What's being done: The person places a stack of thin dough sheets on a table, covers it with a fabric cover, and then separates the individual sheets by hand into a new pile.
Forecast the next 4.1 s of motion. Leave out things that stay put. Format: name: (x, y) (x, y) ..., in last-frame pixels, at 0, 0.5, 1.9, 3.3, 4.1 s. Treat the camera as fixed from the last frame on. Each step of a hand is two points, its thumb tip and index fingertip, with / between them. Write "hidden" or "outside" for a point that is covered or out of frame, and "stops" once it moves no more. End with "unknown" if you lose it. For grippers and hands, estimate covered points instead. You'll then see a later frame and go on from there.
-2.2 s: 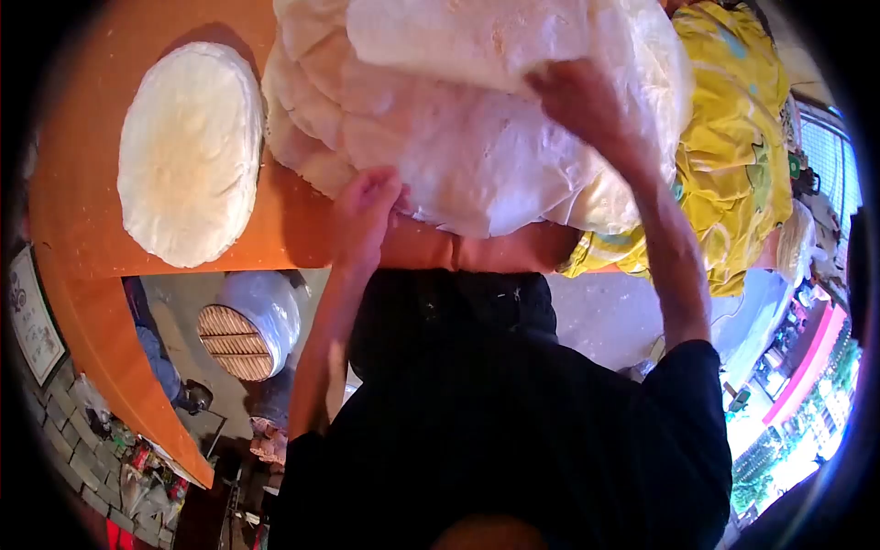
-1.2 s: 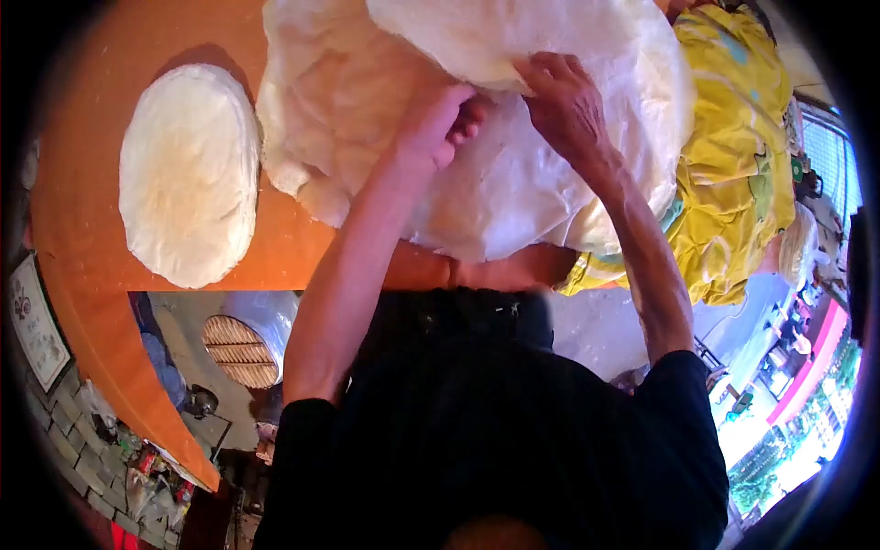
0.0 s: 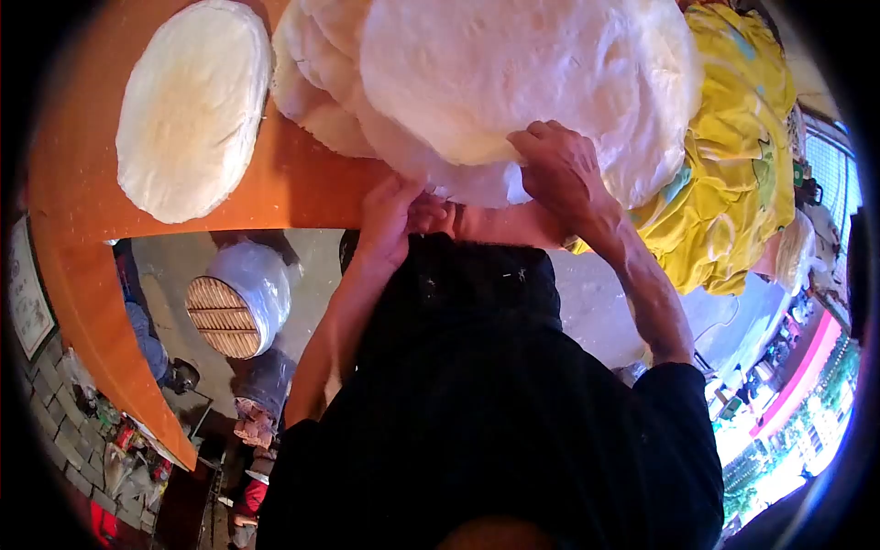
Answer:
stack of thin dough sheets: (488, 71) (475, 69) (514, 53) (650, 30) (508, 32)
thin round dough sheet: hidden hidden (482, 122) (480, 75) (483, 110)
left hand: (418, 178)/(426, 183) (422, 139)/(453, 126) (480, 135)/(484, 119) (447, 118)/(464, 115) (449, 112)/(470, 104)
right hand: (531, 158)/(524, 152) (517, 167)/(510, 152) (522, 139)/(529, 125) (610, 79)/(608, 82) (528, 109)/(525, 99)

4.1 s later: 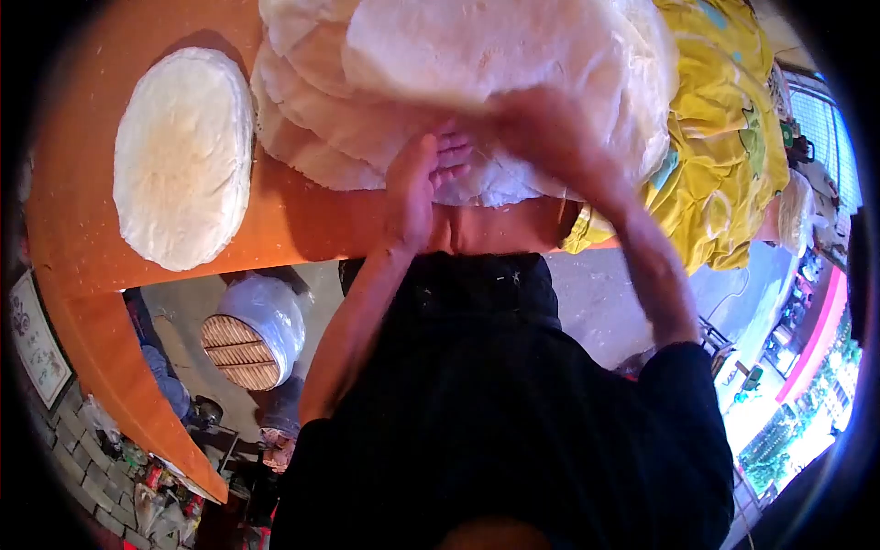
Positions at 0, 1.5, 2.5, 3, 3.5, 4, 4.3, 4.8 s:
stack of thin dough sheets: (474, 48) (576, 87) (588, 80) (594, 71) (474, 153) (404, 91) (428, 88) (177, 165)
left hand: (428, 138)/(448, 126) (492, 124)/(499, 134) (527, 138)/(534, 137) (557, 171)/(561, 156) (289, 149)/(344, 103) (313, 163)/(302, 147) (289, 159)/(286, 132) (119, 256)/(115, 242)
right hand: (505, 122)/(501, 112) (602, 175)/(597, 170) (536, 136)/(552, 125) (546, 126)/(559, 119) (588, 104)/(563, 71) (524, 71)/(512, 61) outside (191, 91)/(195, 83)

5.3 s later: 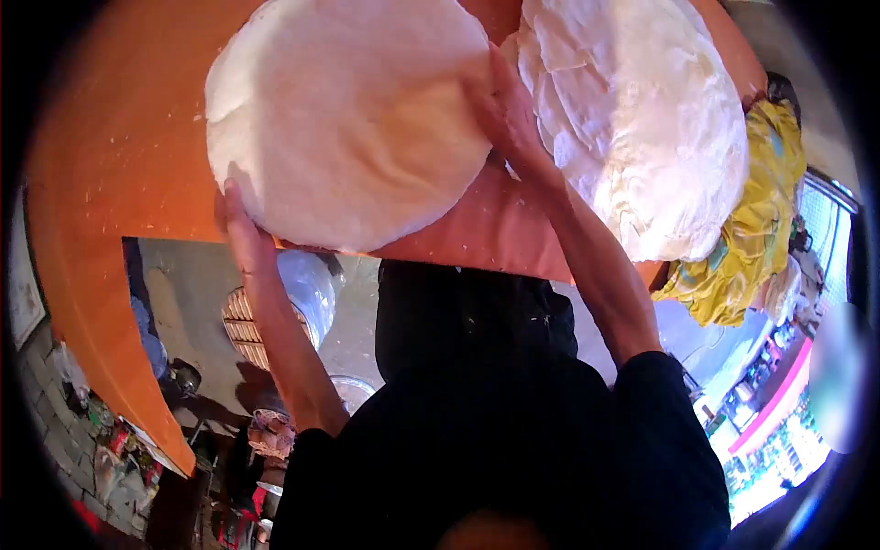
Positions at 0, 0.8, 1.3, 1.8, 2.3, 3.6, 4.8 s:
stack of thin dough sheets: (351, 117) (330, 108) (350, 102) stops
stack of thin dough sheets: hidden (659, 110) (645, 98) (695, 105) (670, 101) (688, 172) (782, 210)
thin round dough sheet: hidden hidden hidden hidden hidden (648, 194) (673, 137)
left hand: (227, 182)/(234, 167) (224, 187)/(218, 183) (571, 197)/(565, 178) (615, 143)/(612, 143) (620, 127)/(615, 127) (647, 209)/(645, 212) (648, 163)/(643, 165)
right hand: (465, 79)/(490, 47) (606, 128)/(625, 106) (667, 158)/(670, 139) (712, 149)/(710, 147) (659, 133)/(659, 125) (677, 222)/(675, 207) (811, 186)/(815, 181)

